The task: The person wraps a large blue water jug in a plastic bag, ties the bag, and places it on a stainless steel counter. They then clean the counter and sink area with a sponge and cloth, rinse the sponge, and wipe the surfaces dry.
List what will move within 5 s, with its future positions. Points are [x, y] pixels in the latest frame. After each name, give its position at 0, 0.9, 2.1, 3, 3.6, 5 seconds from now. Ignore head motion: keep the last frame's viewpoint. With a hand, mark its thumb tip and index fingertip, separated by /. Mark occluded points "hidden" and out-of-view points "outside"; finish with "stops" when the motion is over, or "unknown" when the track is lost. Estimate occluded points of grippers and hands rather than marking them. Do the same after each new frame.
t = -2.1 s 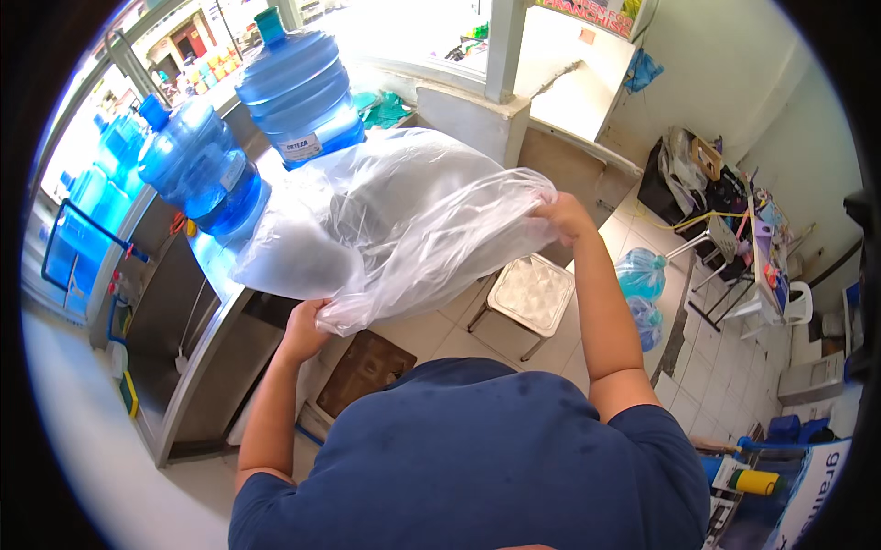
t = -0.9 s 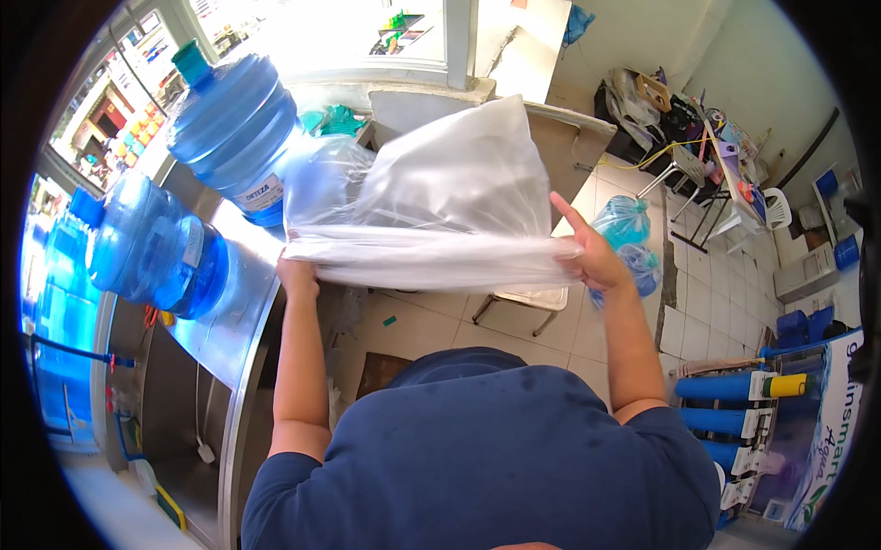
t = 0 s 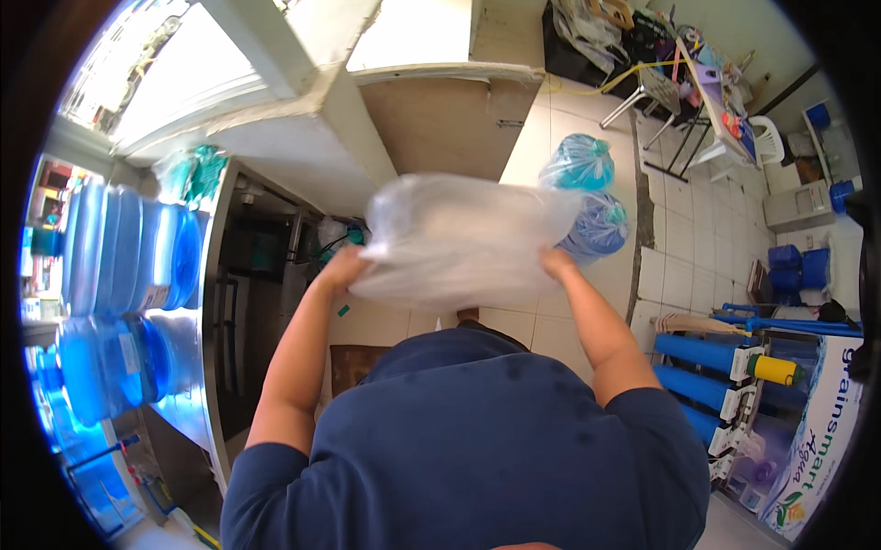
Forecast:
clear plastic bag: [461, 241] [469, 260] [466, 261] [465, 253] [467, 254] hidden
left hand: [369, 261]/[368, 257] [373, 247]/[377, 244] [401, 265]/[394, 253] [415, 215]/[408, 205] [447, 287]/[447, 271] [153, 321]/[171, 313]
right hand: [531, 247]/[546, 261] [557, 240]/[549, 225] [508, 277]/[506, 260] [510, 218]/[520, 205] [487, 278]/[491, 267] [45, 267]/[46, 237]

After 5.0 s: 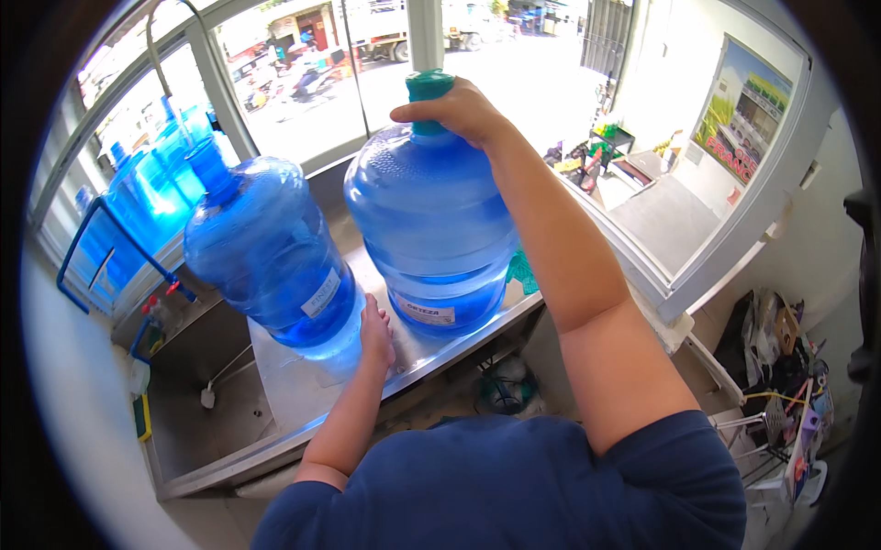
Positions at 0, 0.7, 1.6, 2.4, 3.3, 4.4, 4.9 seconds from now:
clear plastic bag: hidden [570, 440] [570, 440] [570, 440] [594, 439] [644, 471] [671, 437]
large blue water jug with teal cap: [434, 220] [447, 290] [647, 490] [644, 463] stops
left hand: [365, 294]/[374, 300] [385, 292]/[404, 294] [604, 439]/[606, 452] [569, 437]/[559, 435] [555, 448]/[551, 433] [621, 418]/[623, 409] [658, 355]/[659, 334]
right hand: [391, 118]/[405, 94] [593, 407]/[626, 351] [699, 475]/[718, 463] [684, 462]/[696, 454] [628, 490]/[616, 494] [699, 515]/[696, 507] [762, 508]/[762, 503]

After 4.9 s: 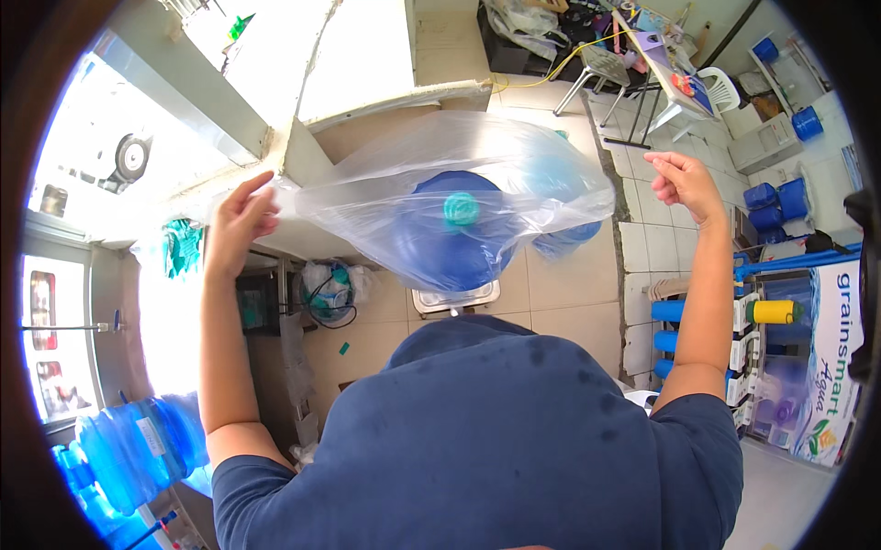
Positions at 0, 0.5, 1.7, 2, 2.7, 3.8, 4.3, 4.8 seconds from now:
clear plastic bag: [447, 192] [457, 223] [444, 224] [461, 218] [458, 218] stops
left hand: [268, 200]/[268, 175] [341, 211]/[348, 201] [428, 285]/[449, 262] [438, 277]/[448, 263] [430, 271]/[338, 255] [441, 156]/[434, 135] [459, 180]/[452, 140] [434, 176]/[440, 137]
right hand: [652, 162]/[648, 154] [575, 205]/[574, 196] [467, 229]/[446, 207] [464, 211]/[448, 198] [535, 196]/[525, 123] [464, 151]/[467, 142] [450, 169]/[449, 167] [444, 170]/[442, 178]

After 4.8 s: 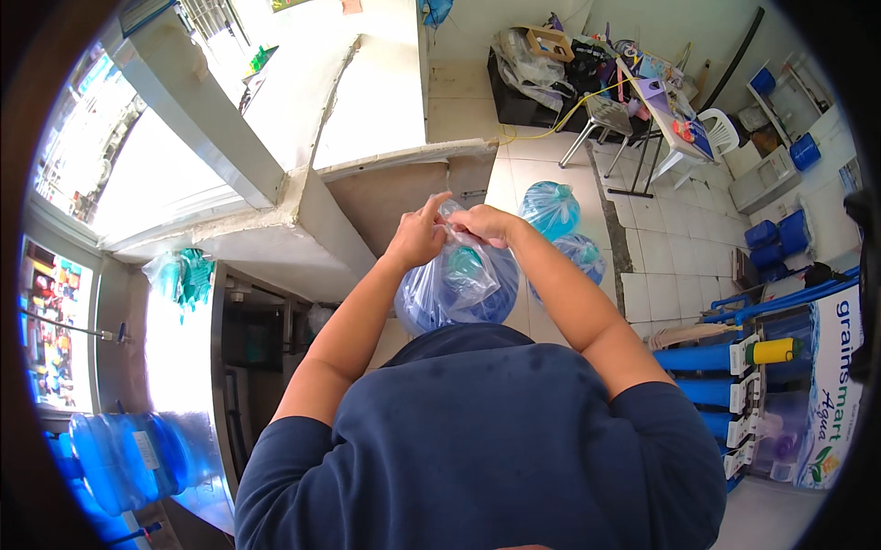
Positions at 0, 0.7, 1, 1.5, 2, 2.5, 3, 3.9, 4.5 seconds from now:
clear plastic bag: [457, 275] [451, 273] [454, 284] [454, 285] [452, 286] [445, 289] [447, 288] [448, 287] [539, 306]
large blue water jug with teal cap: [457, 285] [457, 285] [457, 285] [457, 285] [457, 285] [457, 285] [457, 285] [466, 275] [572, 294]
left hand: [440, 233]/[448, 195] [405, 288]/[400, 287] [437, 208]/[446, 216] [463, 237]/[454, 233] [468, 243]/[461, 225] [454, 240]/[450, 223] [463, 247]/[458, 249] unknown
right hand: [450, 227]/[448, 234] [498, 265]/[505, 266] [481, 233]/[479, 241] [475, 245]/[473, 242] [467, 232]/[467, 229] [456, 243]/[456, 243] [469, 237]/[469, 244] [449, 311]/[434, 277] [598, 303]/[594, 278]

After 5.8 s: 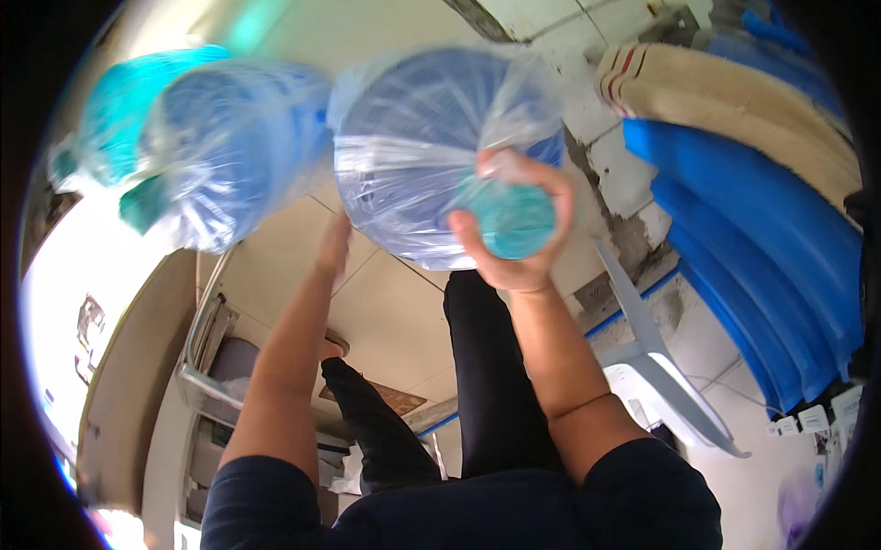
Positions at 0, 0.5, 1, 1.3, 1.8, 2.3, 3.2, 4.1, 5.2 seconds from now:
clear plastic bag: [443, 154] [398, 146] [398, 146] hidden hidden hidden hidden hidden hidden
large blue water jug with teal cap: [447, 158] [398, 150] [398, 150] hidden hidden hidden hidden hidden hidden
small blue bottle cap: hidden hidden hidden hidden [335, 502] [335, 502] [330, 478] [409, 543] [405, 542]
left hand: [344, 214]/[349, 205] [360, 486]/[353, 467] [414, 471]/[416, 466] [391, 494]/[396, 486] [458, 490]/[470, 484] [437, 526]/[446, 520] [400, 547]/[402, 546] [406, 543]/[407, 544] [411, 548]/[403, 544]
right hand: [451, 226]/[515, 168] [415, 276]/[438, 187] [453, 373]/[460, 337] [219, 468]/[207, 449] outside/[275, 547] outside/[340, 547] [337, 480]/[330, 478] [400, 546]/[404, 549] outside

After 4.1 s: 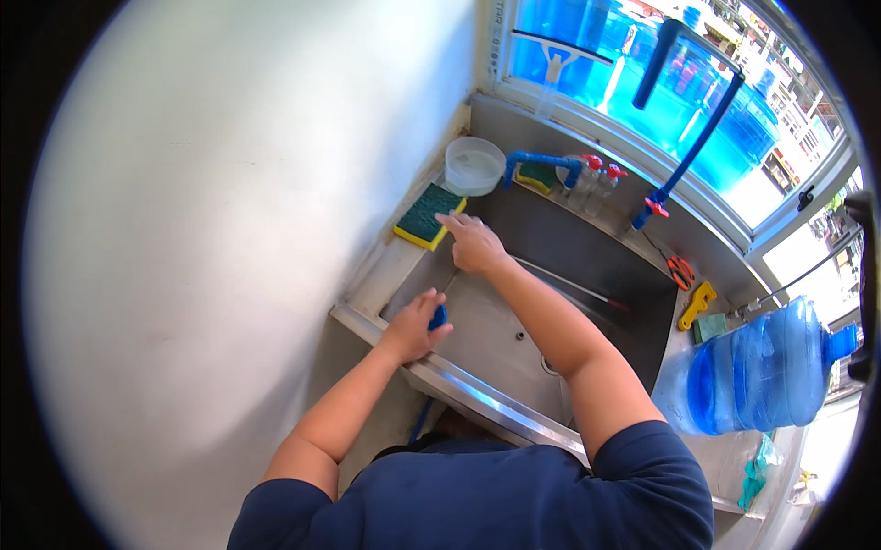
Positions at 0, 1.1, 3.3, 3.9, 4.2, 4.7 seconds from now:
yellow and green rectangular sponge: [429, 216] [474, 209] [555, 297] [507, 310] [504, 320] [527, 353]
small blue bottle cap: [436, 318] [442, 263] [516, 306] [511, 302] [508, 299] [531, 316]
left hand: [448, 328]/[439, 292] [425, 244]/[445, 241] [515, 271]/[524, 289] [512, 276]/[531, 303] [507, 280]/[523, 298] [523, 332]/[544, 325]
right hand: [456, 245]/[441, 216] [488, 233]/[481, 210] [570, 279]/[552, 291] [505, 319]/[503, 308] [501, 323]/[504, 307] [524, 313]/[511, 322]

